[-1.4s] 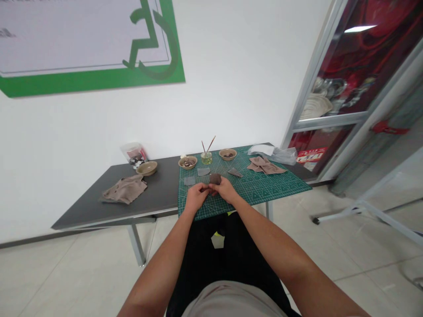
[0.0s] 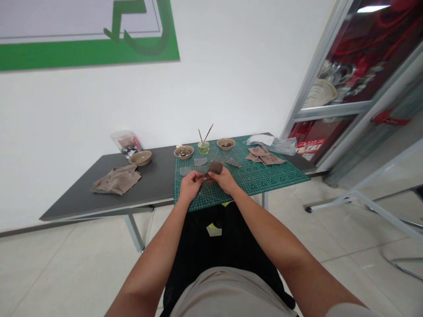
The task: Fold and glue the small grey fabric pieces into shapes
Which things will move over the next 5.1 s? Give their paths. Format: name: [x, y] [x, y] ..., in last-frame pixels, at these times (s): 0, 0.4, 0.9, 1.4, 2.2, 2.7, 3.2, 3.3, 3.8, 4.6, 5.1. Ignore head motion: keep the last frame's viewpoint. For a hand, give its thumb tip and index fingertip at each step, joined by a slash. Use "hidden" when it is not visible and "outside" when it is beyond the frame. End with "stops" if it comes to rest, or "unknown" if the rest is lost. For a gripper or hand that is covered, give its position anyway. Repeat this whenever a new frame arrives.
right hand: [208, 173]/[210, 171] [204, 176]/[206, 175] [204, 179]/[205, 174] [207, 174]/[208, 171] [206, 177]/[206, 171] [206, 177]/[207, 172] [207, 178]/[207, 174] [207, 178]/[208, 174] [205, 179]/[205, 172] [205, 179]/[205, 171] [204, 178]/[206, 179]

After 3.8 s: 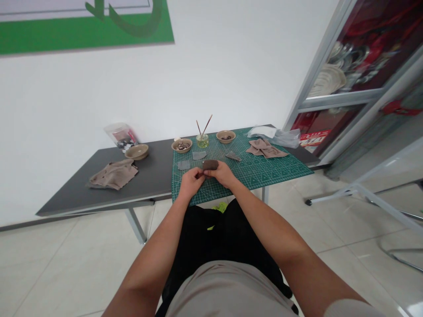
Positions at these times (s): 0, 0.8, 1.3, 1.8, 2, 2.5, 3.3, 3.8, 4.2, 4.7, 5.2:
left hand: [203, 176]/[203, 178] [204, 176]/[204, 175] [201, 175]/[202, 175] [199, 175]/[202, 176] [199, 175]/[202, 175] [200, 172]/[200, 171] [201, 176]/[201, 178] [201, 175]/[201, 178] [201, 175]/[201, 178] [202, 174]/[202, 176] [201, 170]/[198, 169]
right hand: [203, 174]/[204, 166] [204, 173]/[204, 165] [203, 172]/[204, 173] [203, 172]/[206, 173] [203, 171]/[207, 173] [205, 167]/[209, 169] [202, 172]/[206, 176] [201, 173]/[205, 176] [201, 173]/[202, 171] [203, 171]/[203, 169] [206, 167]/[209, 166]

